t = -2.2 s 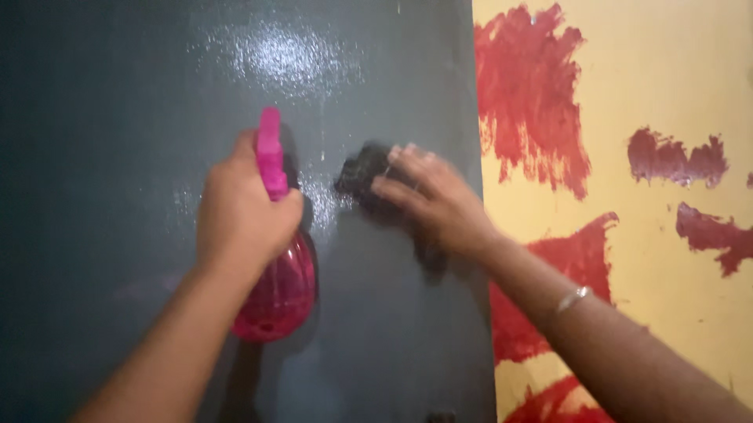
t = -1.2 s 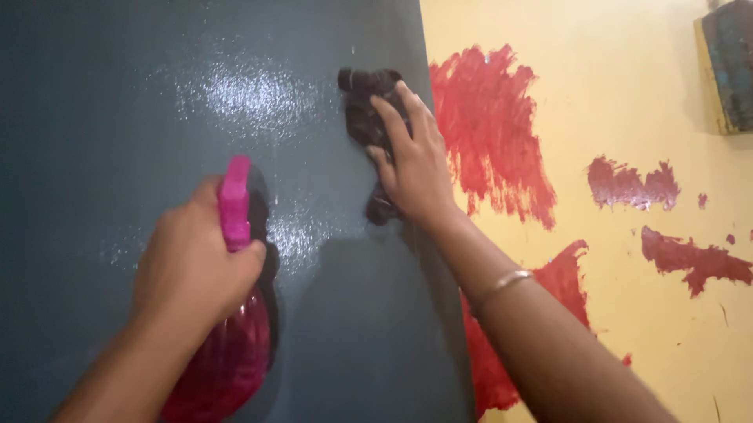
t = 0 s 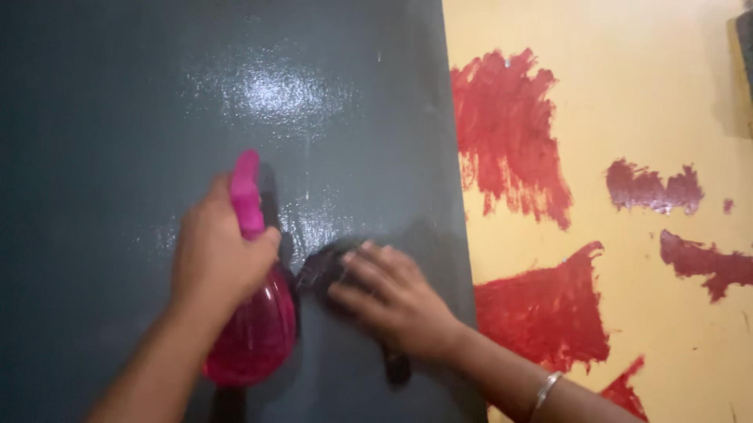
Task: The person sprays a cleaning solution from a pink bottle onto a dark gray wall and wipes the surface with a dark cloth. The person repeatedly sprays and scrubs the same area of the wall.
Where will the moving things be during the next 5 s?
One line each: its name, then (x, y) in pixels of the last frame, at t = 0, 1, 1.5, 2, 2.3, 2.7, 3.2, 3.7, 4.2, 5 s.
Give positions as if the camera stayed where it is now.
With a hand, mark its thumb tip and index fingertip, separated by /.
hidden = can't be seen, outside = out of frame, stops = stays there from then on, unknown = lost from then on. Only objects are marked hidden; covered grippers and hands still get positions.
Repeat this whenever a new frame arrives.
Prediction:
pink spray bottle: (251, 280) (234, 246) (233, 244) (242, 248) (240, 244) (239, 240) (234, 246) (231, 241) stops
dark cloth: (345, 288) (342, 106) (235, 84) (335, 36) (211, 41) (362, 43) (344, 262) (355, 193) (280, 131) (229, 88)
left hand: (265, 226)/(247, 182) (249, 195)/(231, 152) (253, 193)/(228, 149) (251, 195)/(231, 161) (253, 195)/(231, 163) (248, 195)/(228, 160) (247, 194)/(220, 144) (245, 193)/(220, 146) (248, 189)/(225, 150) (239, 187)/(221, 150)
right hand: (362, 314)/(336, 284) (345, 135)/(338, 87) (252, 116)/(228, 64) (322, 55)/(332, 1) (235, 80)/(204, 25) (366, 68)/(360, 16) (357, 288)/(343, 263) (372, 219)/(352, 182) (296, 167)/(271, 122) (251, 124)/(220, 76)

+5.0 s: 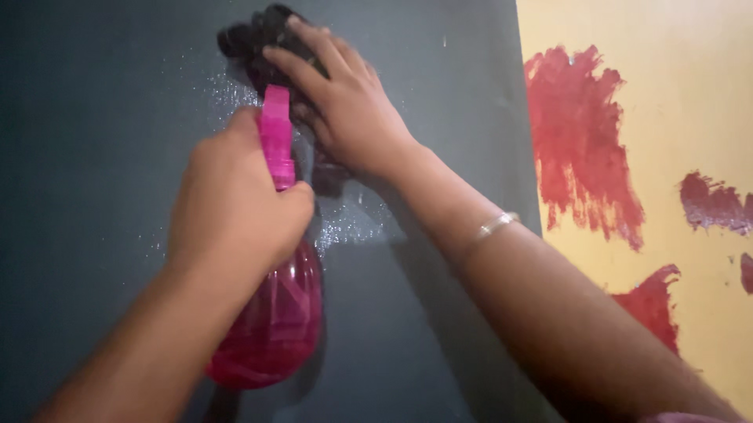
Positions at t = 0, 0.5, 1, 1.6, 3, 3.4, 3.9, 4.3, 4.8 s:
pink spray bottle: (273, 250) (286, 255) (289, 257) (201, 253) (187, 262) (219, 263) (240, 249) (248, 242) (273, 236)
dark cloth: (280, 68) (414, 16) (217, 6) (336, 58) (329, 172) (382, 64) (438, 136) (374, 109) (465, 101)
left hand: (293, 183)/(272, 137) (291, 182)/(274, 141) (304, 195)/(279, 144) (215, 184)/(182, 113) (212, 196)/(177, 132) (240, 200)/(231, 152) (261, 185)/(257, 144) (269, 180)/(258, 143) (281, 176)/(259, 120)
right hand: (299, 113)/(273, 51) (411, 27)/outside (240, 54)/outside (364, 98)/(321, 35) (368, 190)/(322, 154) (386, 99)/(382, 29) (449, 163)/(435, 104) (382, 143)/(378, 79) (462, 132)/(473, 69)

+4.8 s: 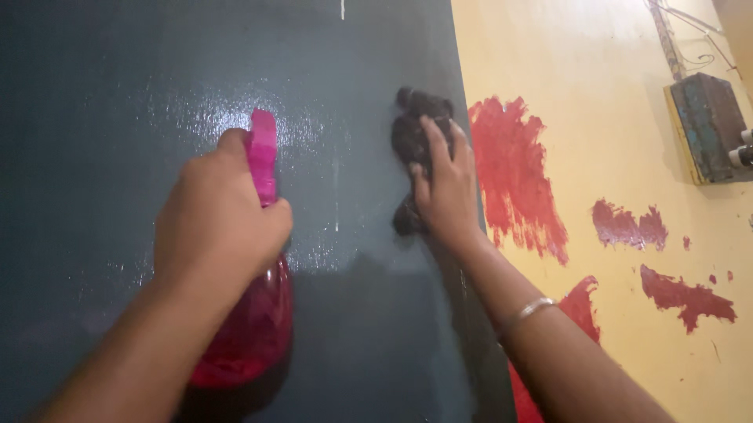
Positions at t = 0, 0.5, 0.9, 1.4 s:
dark cloth: (420, 143) (308, 178) (413, 118) (300, 130)
right hand: (418, 168)/(426, 118) (325, 214)/(293, 169) (409, 135)/(424, 84) (320, 162)/(299, 113)

